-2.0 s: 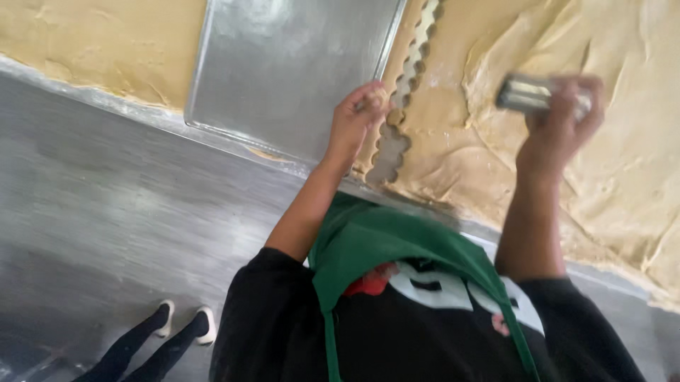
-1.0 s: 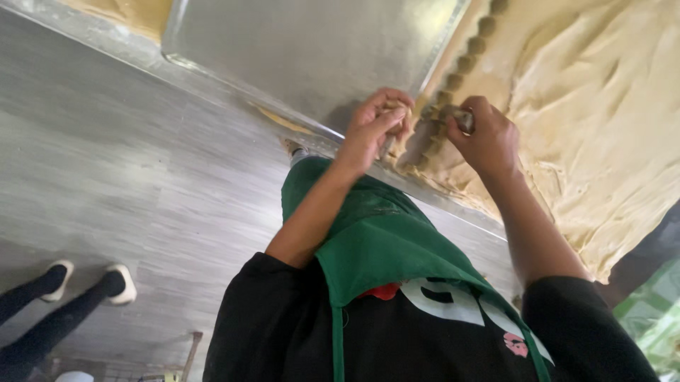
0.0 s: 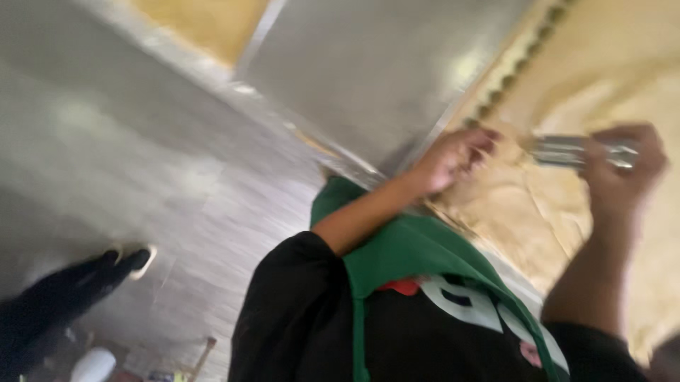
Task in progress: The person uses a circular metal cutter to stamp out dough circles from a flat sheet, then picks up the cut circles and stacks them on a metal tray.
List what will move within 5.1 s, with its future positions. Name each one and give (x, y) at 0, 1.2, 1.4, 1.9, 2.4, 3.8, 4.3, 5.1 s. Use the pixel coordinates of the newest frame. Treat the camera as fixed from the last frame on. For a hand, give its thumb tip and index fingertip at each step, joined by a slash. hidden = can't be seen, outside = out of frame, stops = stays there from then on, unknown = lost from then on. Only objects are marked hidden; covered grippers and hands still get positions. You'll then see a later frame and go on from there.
cylindrical metal cutter: (582, 153) (511, 179) (504, 205) (528, 170) (522, 158) (527, 158) (519, 146) (593, 152)
stack of dough circles: (474, 157) (445, 172) (440, 166) (412, 148) (451, 175) (468, 179) (463, 192) (489, 167)
left hand: (481, 141)/(491, 146) (460, 158)/(470, 139) (448, 143)/(460, 140) (411, 125)/(428, 122) (455, 143)/(482, 159) (473, 170)/(492, 155) (476, 175)/(489, 164) (495, 134)/(525, 148)
right hand: (584, 149)/(588, 137) (491, 169)/(495, 160) (511, 180)/(515, 183) (528, 171)/(538, 166) (511, 154)/(533, 151) (520, 159)/(550, 149) (515, 136)/(536, 138) (595, 141)/(600, 141)

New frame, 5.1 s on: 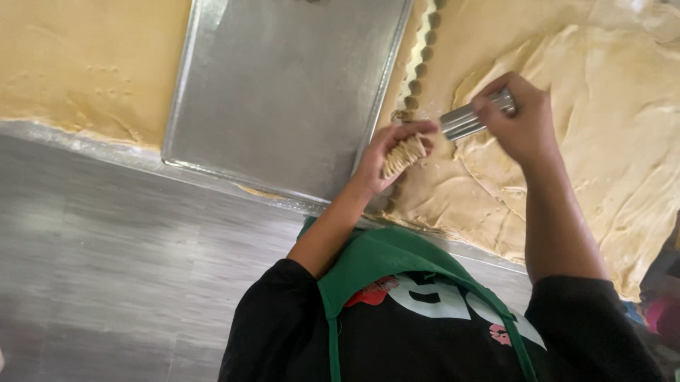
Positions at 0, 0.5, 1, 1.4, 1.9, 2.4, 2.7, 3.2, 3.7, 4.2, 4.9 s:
cylindrical metal cutter: (476, 116) (445, 129) (439, 123) (444, 123) (436, 134) (472, 106) (436, 143) (460, 126) (460, 113) (436, 114) (462, 124)
stack of dough circles: (404, 156) (370, 142) (348, 128) (368, 131) (405, 155) (406, 113) (409, 105) outside outside outside outside
left hand: (396, 126)/(427, 130) (348, 124)/(389, 113) (336, 128)/(379, 126) (370, 140)/(401, 131) (406, 140)/(419, 130) (364, 96)/(433, 100) (363, 94)/(421, 95) (382, 11)/outside (374, 46)/outside (398, 134)/(402, 111) (431, 120)/(445, 125)
right hand: (473, 106)/(479, 104) (453, 123)/(467, 116) (430, 123)/(449, 114) (432, 118)/(449, 111) (444, 125)/(436, 134) (482, 97)/(493, 83) (462, 110)/(443, 96) (484, 111)/(471, 86) (462, 114)/(475, 110) (430, 110)/(446, 105) (482, 101)/(468, 111)

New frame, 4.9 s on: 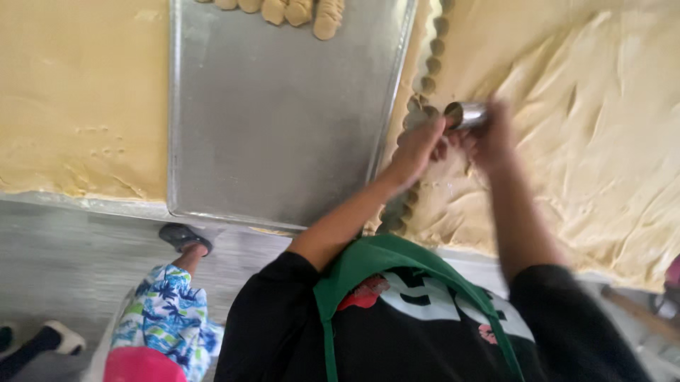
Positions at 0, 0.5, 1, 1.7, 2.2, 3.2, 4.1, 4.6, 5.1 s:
cylindrical metal cutter: (466, 116) (491, 91) (440, 82) (461, 100) (517, 77) (433, 75) (474, 59) (449, 54) (434, 55)
stack of dough circles: hidden (402, 119) (400, 131) (432, 139) (417, 112) (428, 130) (395, 115) (392, 112) (411, 124)
left hand: (432, 119)/(449, 119) (395, 97)/(406, 109) (396, 110)/(409, 110) (435, 127)/(443, 98) (419, 101)/(429, 85) (430, 105)/(423, 82) (380, 90)/(411, 74) (371, 82)/(407, 73) (401, 88)/(420, 86)
right hand: (487, 90)/(472, 100) (468, 97)/(495, 80) (430, 78)/(449, 72) (481, 76)/(474, 86) (499, 76)/(523, 64) (435, 83)/(443, 61) (479, 54)/(497, 41) (439, 53)/(459, 38) (423, 60)/(435, 40)

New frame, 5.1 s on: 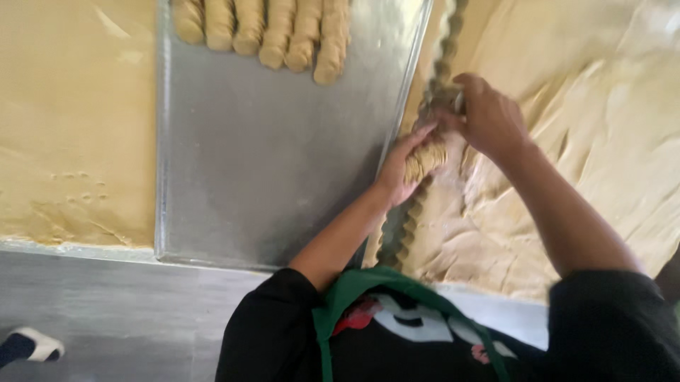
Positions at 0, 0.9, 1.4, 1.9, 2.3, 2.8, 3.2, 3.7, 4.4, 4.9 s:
cylindrical metal cutter: (455, 101) (519, 111) (481, 154) (500, 95) (452, 65) (455, 61) (453, 74) (472, 81) (466, 46) (461, 65)
stack of dough circles: (424, 161) (427, 135) (399, 94) (357, 14) stops
left hand: (418, 130)/(438, 128) (391, 107)/(454, 101) (392, 82)/(420, 55) (420, 65)/(413, 5) (407, 104)/(408, 80) (431, 115)/(437, 98) (441, 99)/(441, 82) (440, 65)/(460, 76) (431, 92)/(456, 101) (450, 99)/(445, 75)
right hand: (443, 105)/(456, 87) (521, 97)/(543, 82) (497, 141)/(485, 117) (503, 97)/(515, 88) (441, 66)/(466, 51) (442, 49)/(462, 51) (449, 76)/(466, 61) (476, 77)/(505, 62) (451, 42)/(473, 33) (457, 67)/(475, 52)

